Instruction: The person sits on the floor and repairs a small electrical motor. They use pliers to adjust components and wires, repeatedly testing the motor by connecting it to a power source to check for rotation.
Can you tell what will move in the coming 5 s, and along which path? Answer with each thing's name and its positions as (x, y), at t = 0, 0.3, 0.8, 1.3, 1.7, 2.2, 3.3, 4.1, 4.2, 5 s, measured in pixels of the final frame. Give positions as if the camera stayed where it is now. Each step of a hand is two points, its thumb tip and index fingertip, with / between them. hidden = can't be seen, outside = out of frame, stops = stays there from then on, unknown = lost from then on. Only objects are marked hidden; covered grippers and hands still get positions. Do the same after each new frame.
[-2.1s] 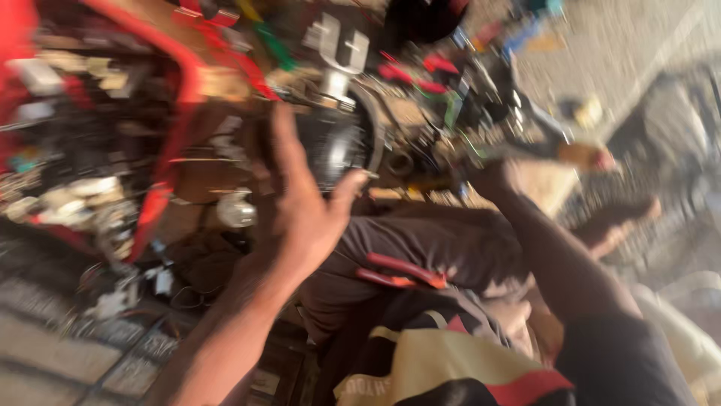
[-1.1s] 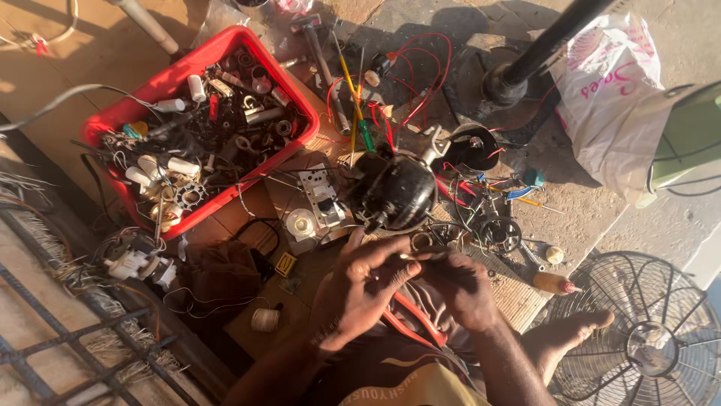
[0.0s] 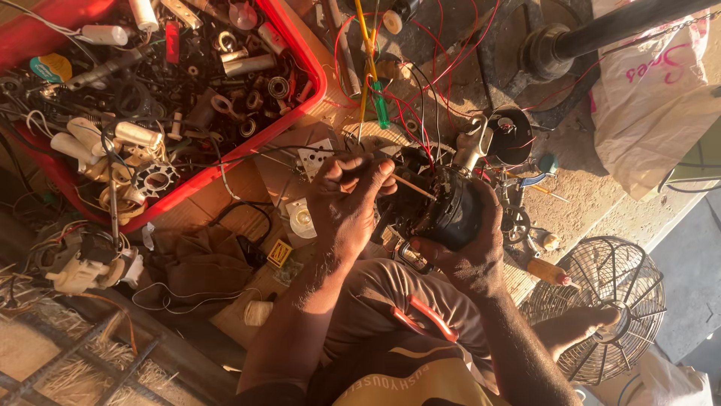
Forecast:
black fan motor with metal bracket: (448, 209) (448, 209) (440, 205) (435, 199) (429, 197) (397, 186) (342, 172) (336, 169) stops
left hand: (381, 168)/(367, 167) (387, 165)/(374, 167) (394, 163)/(385, 162) (393, 162)/(382, 159) (399, 169)/(385, 166) (355, 150)/(348, 145) (284, 146)/(289, 135) (282, 133)/(287, 125) (283, 135)/(290, 127) (282, 141)/(284, 134)
right hand: (414, 245)/(476, 182) (413, 245)/(474, 182) (407, 239)/(470, 178) (398, 229)/(462, 170) (396, 237)/(460, 164) (381, 240)/(430, 161) (327, 220)/(390, 145) (322, 222)/(383, 140) stops

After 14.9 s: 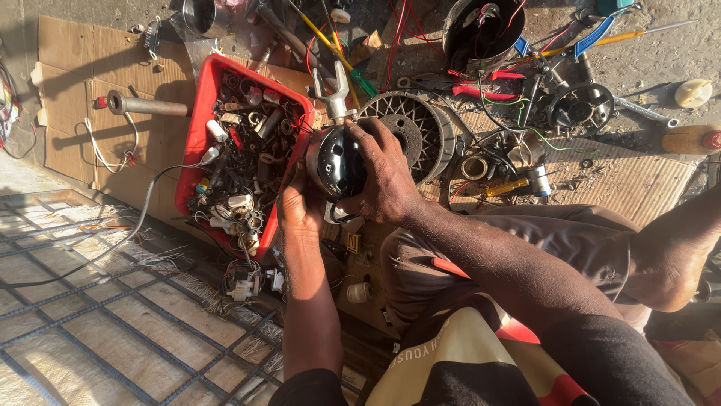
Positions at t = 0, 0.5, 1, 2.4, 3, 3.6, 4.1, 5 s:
black fan motor with metal bracket: (338, 161) (338, 162) (337, 161) (376, 146) (392, 130) (398, 127) (403, 123) (404, 120)
left hand: (300, 158)/(308, 143) (298, 156)/(306, 141) (292, 157)/(302, 140) (399, 169)/(339, 125) (425, 155)/(355, 116) (415, 154)/(362, 112) (422, 148)/(362, 109) (432, 145)/(364, 108)
right hand: (343, 206)/(349, 121) (341, 206)/(348, 120) (344, 207)/(350, 120) (544, 181)/(541, 176) (575, 148)/(576, 132) (447, 136)/(447, 121) (454, 129)/(455, 115) (456, 124)/(457, 109)

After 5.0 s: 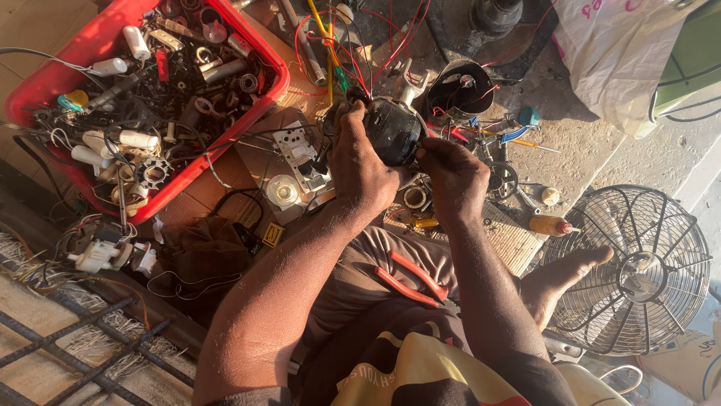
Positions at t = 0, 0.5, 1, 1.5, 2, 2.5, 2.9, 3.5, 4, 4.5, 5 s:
black fan motor with metal bracket: (388, 131) (389, 131) (388, 131) (389, 132) (387, 131) (388, 131) (388, 130) (390, 128) (387, 124) (374, 126) (374, 126)
orange-handled combination pliers: (419, 283) (419, 283) (419, 283) (419, 283) (419, 283) (419, 283) (419, 283) (419, 283) (403, 275) (492, 286) (467, 280)
left hand: (399, 163)/(359, 103) (407, 159)/(360, 101) (410, 161)/(362, 105) (393, 164)/(356, 107) (383, 159)/(357, 99) (392, 163)/(357, 104) (404, 160)/(358, 100) (394, 155)/(365, 97) (397, 154)/(373, 72) (357, 144)/(329, 93) (397, 219)/(407, 206)
right hand: (422, 154)/(425, 142) (420, 150)/(423, 143) (422, 151)/(423, 144) (435, 134)/(422, 143) (437, 140)/(421, 143) (432, 137)/(417, 147) (431, 134)/(419, 150) (426, 147)/(417, 142) (388, 260)/(407, 246) (475, 277)/(470, 273) (446, 296)/(444, 274)

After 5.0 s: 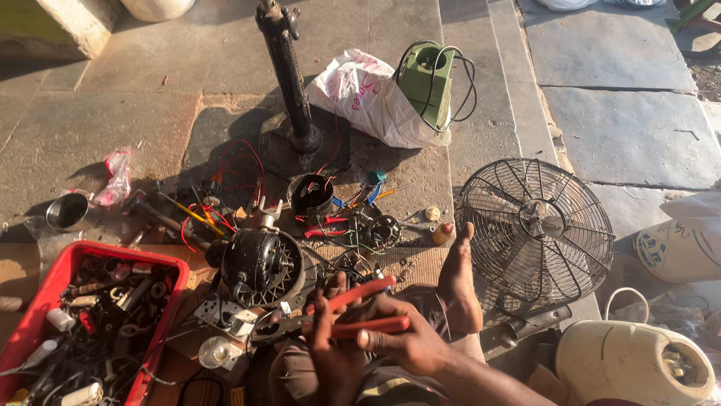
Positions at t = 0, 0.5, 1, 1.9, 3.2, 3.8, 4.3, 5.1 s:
black fan motor with metal bracket: (254, 258) (254, 258) (269, 247) (276, 244) (277, 244) (261, 256) (245, 257) (272, 249)
orange-handled combination pliers: (332, 315) (323, 301) (397, 251) (336, 278) (324, 291) (320, 303) (308, 302) (317, 307)
left hand: (320, 310)/(330, 295) (358, 293)/(340, 295) (303, 260)/(224, 237) (295, 265)/(244, 226) (288, 267)/(244, 225) (273, 274)/(239, 235) (256, 281)/(223, 243) (273, 272)/(238, 229)
right hand: (363, 340)/(363, 325) (347, 356)/(347, 344) (411, 301)/(402, 294) (369, 309)/(367, 292) (362, 334)/(358, 302) (339, 352)/(336, 309) (324, 346)/(321, 318) (372, 352)/(347, 352)

